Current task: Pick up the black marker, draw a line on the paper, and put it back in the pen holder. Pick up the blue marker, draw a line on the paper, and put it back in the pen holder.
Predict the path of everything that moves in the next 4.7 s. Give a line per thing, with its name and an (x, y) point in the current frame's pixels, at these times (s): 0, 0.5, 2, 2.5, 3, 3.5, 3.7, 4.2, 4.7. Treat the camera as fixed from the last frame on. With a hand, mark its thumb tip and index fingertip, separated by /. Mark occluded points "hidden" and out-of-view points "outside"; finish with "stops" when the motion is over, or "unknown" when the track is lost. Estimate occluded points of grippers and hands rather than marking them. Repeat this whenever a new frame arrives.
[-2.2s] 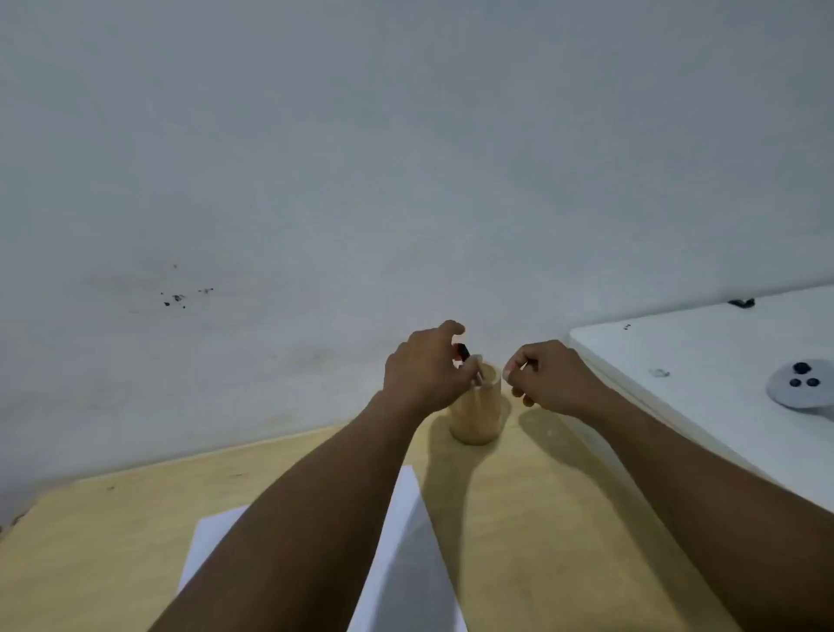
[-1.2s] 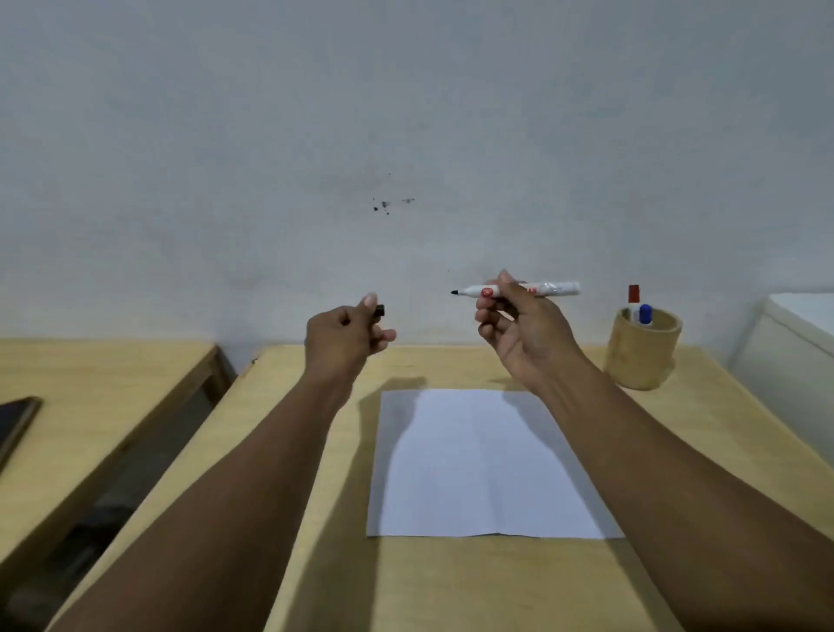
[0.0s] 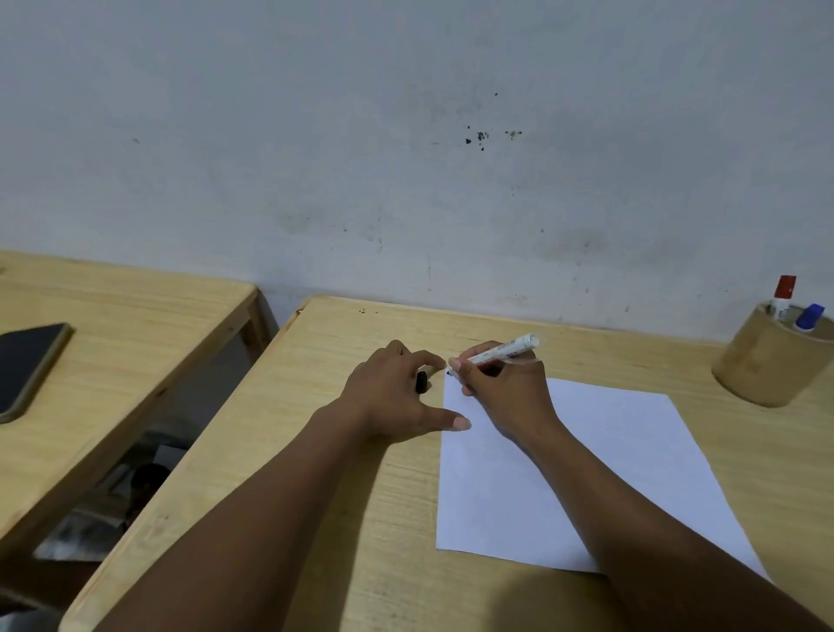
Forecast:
black marker: (495, 354) (573, 324) (801, 291) (823, 332) stops
blue marker: (804, 324) (804, 324) (804, 324) (830, 310) (690, 276) (514, 336) (502, 352) (495, 355) (618, 295)
black marker cap: (421, 382) hidden hidden outside stops
blue marker cap: (809, 317) (809, 317) (809, 317) (831, 282) (622, 250) (412, 380) (414, 386) (416, 386) (466, 308)
left hand: (469, 422)/(447, 360) (436, 373)/(432, 376) outside/(812, 275) outside/(830, 288) (625, 228)/(602, 260) (425, 390)/(409, 391) (450, 400)/(417, 384) (458, 408)/(419, 374) (473, 291)/(465, 312)
right hand: (456, 359)/(463, 368) (527, 306)/(533, 323) outside outside (654, 239)/(634, 265) (473, 349)/(470, 354) (465, 365)/(463, 368) (458, 375)/(458, 375) (564, 280)/(563, 291)

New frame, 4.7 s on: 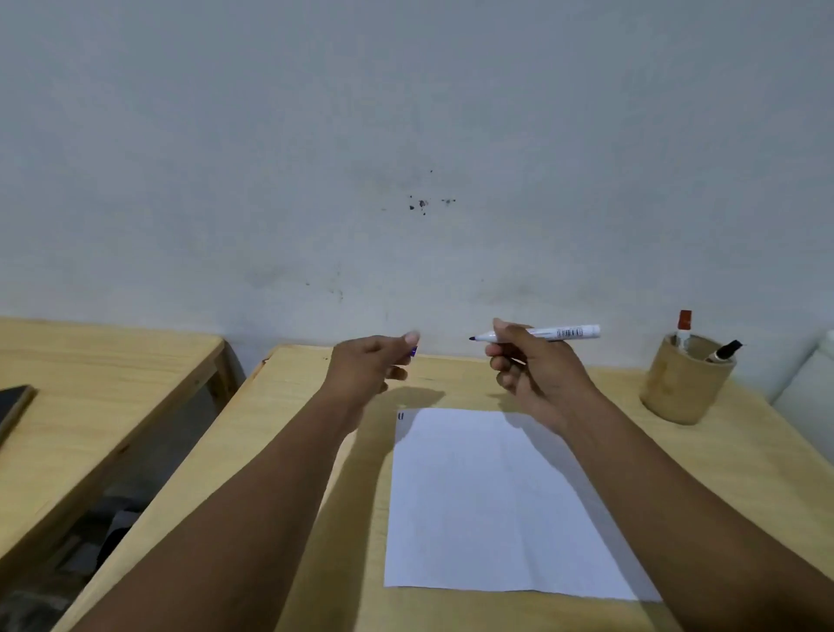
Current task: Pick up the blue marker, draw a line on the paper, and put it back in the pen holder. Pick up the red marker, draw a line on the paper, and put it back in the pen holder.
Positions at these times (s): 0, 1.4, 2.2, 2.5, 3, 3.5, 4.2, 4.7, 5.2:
blue marker: (537, 335) (722, 311) (714, 344) (704, 342) (690, 340) (677, 338) stops
red marker: (683, 335) hidden hidden (692, 344) (693, 274) (532, 321) (449, 388) (464, 375) (629, 301)
blue marker cap: (412, 352) hidden (705, 339) (698, 335) (686, 328) (675, 323) stops
red marker cap: (684, 319) hidden hidden hidden hidden (391, 322) (384, 419) (381, 412) (504, 315)
left hand: (417, 337)/(412, 355) (654, 290)/(649, 311) (719, 290)/(698, 325) (698, 321)/(684, 330) (683, 240)/(662, 260) (392, 310)/(390, 343) (408, 438)/(384, 423) (390, 418)/(384, 419) (504, 315)/(512, 320)
right hand: (493, 324)/(493, 333) (678, 291)/(664, 308) (766, 312)/(752, 343) (774, 322)/(760, 344) (695, 266)/(648, 320) (499, 308)/(489, 320) (417, 399)/(420, 405) (429, 378)/(428, 389) (584, 300)/(575, 308)

